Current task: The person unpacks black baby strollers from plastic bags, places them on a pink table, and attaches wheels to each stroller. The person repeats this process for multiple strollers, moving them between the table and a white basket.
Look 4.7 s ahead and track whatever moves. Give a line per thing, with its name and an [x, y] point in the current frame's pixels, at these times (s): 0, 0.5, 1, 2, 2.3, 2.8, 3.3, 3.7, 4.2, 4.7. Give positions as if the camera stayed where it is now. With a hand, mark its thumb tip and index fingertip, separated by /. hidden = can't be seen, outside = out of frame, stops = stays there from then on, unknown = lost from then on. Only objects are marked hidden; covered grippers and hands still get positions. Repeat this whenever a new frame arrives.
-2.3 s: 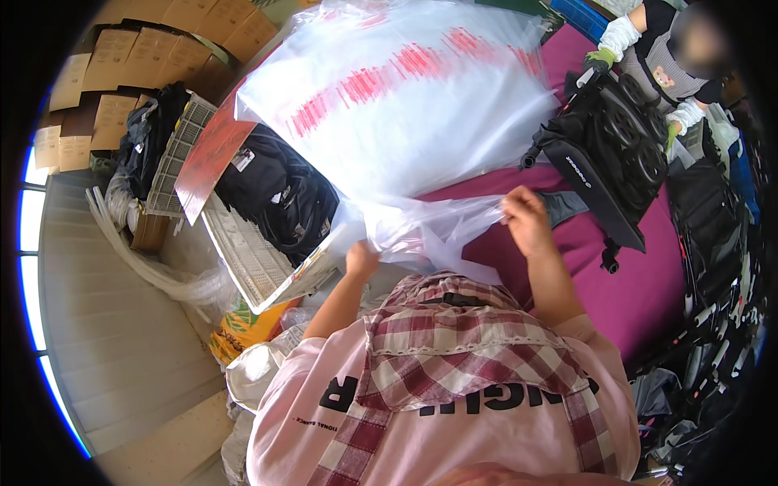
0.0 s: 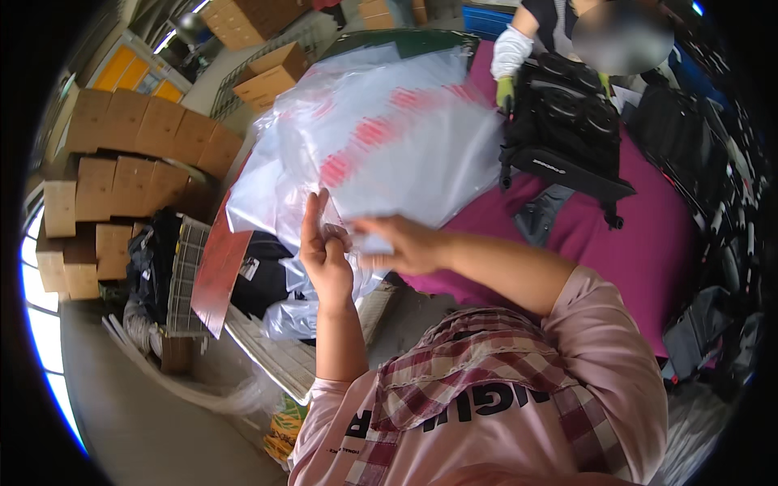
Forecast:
clear plastic bag with red print: [319, 194] [569, 139] [604, 160] [641, 121] [631, 126] [666, 141] stops
folded black stroller: hidden hidden [699, 322] [699, 322] [699, 322] [699, 322] [699, 322] [699, 322] [711, 311] [709, 304]
left hand: [336, 240]/[316, 197] [434, 160]/[419, 106] [501, 104]/[485, 77] [532, 40]/[525, 34] [567, 69]/[555, 55] [576, 178]/[588, 167] [552, 302]/[559, 293] [591, 301]/[591, 291] [649, 311]/[647, 301] [620, 301]/[619, 291]
right hand: [374, 221]/[369, 187] [464, 290]/[445, 267] [540, 266]/[541, 255] [591, 218]/[578, 215] [587, 181]/[587, 178] [558, 256]/[556, 258] [614, 311]/[615, 311] [636, 319]/[643, 317] [669, 315]/[676, 314] [685, 288]/[695, 287]

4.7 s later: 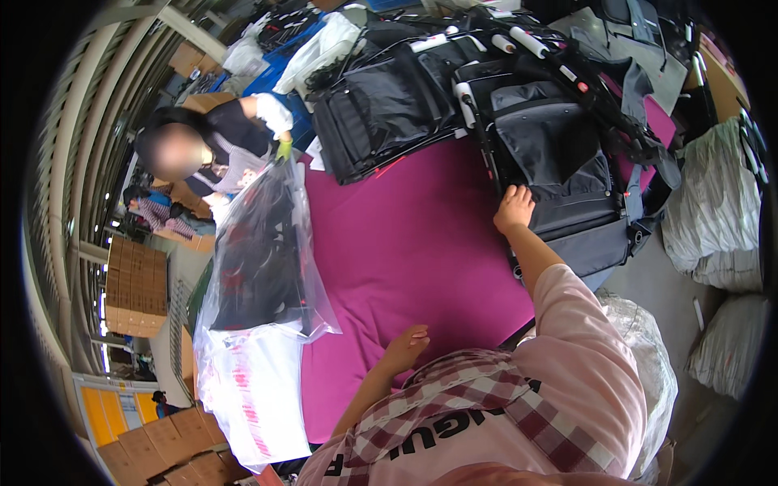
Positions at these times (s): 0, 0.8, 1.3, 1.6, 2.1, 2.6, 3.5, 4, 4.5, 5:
folded black stroller: [553, 164] [511, 242] [503, 236] [505, 242] [426, 282] [337, 329] [312, 324] [317, 337] [300, 340] [286, 351]
left hand: [427, 341]/[425, 328] [440, 251]/[459, 258] [432, 256]/[439, 262] [445, 257]/[442, 253] [350, 350]/[348, 331] [330, 384]/[334, 379] [315, 398]/[333, 393] [338, 414]/[356, 405] [331, 407]/[347, 406] [333, 402]/[326, 393]
right hand: [505, 208]/[514, 189] [453, 281]/[457, 254] [573, 246]/[566, 253] [561, 274]/[550, 281] [516, 308]/[502, 304] [431, 321]/[439, 322] [420, 301]/[414, 321] [427, 352]/[430, 359] [419, 338]/[433, 344] [407, 345]/[396, 336]

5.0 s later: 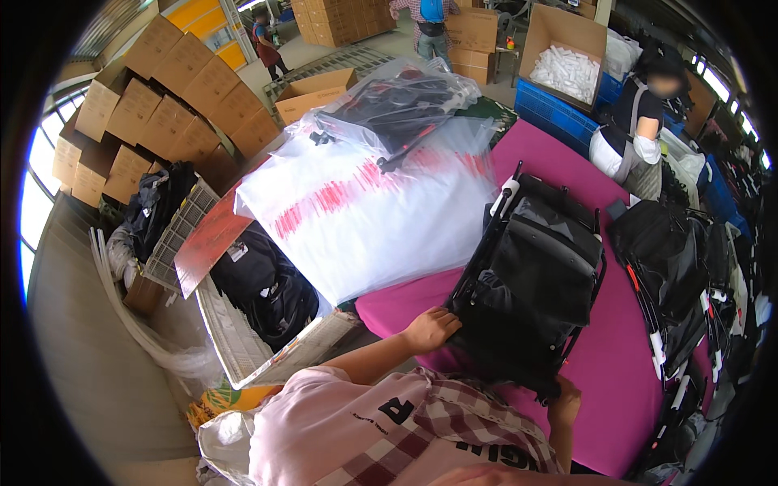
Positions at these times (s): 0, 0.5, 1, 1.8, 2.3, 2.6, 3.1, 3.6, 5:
folded black stroller: [529, 279] [538, 284] [546, 271] stops
left hand: [451, 333]/[460, 322] [464, 334]/[468, 324] [388, 340]/[383, 335] [307, 324]/[306, 326] [316, 312]/[302, 306] [314, 291]/[297, 292] [328, 289]/[317, 294] [305, 301]/[301, 307] [341, 379]/[329, 367]
right hand: [551, 388]/[559, 377] [560, 388]/[568, 374] [411, 318]/[410, 307] [303, 262]/[296, 242] [309, 263]/[303, 243] [300, 263]/[300, 239] [298, 259]/[298, 236] [301, 258]/[298, 238] [308, 313]/[309, 308]

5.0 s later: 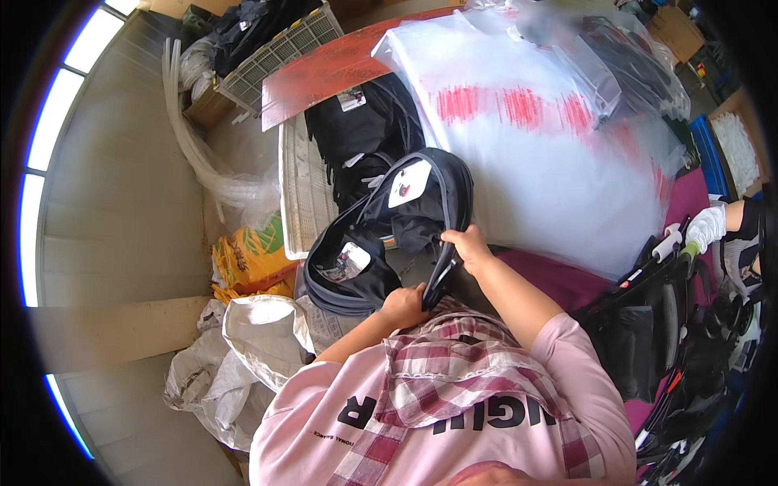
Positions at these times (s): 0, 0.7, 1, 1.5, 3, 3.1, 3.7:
black stroller canopy: [416, 213] [530, 189] [601, 297] [612, 335] [659, 324] [664, 342] [651, 380]
left hand: [432, 315]/[423, 293] [389, 116]/[446, 117] [549, 138]/[584, 151] [633, 245]/[642, 222] [642, 333]/[655, 323] [647, 349]/[661, 341] [539, 401]/[556, 408]
right hand: [442, 235]/[443, 225] [600, 316]/[610, 314] [633, 378]/[640, 376] [623, 419]/[628, 400] [547, 437]/[559, 439] [513, 444]/[524, 448] [406, 482]/outside

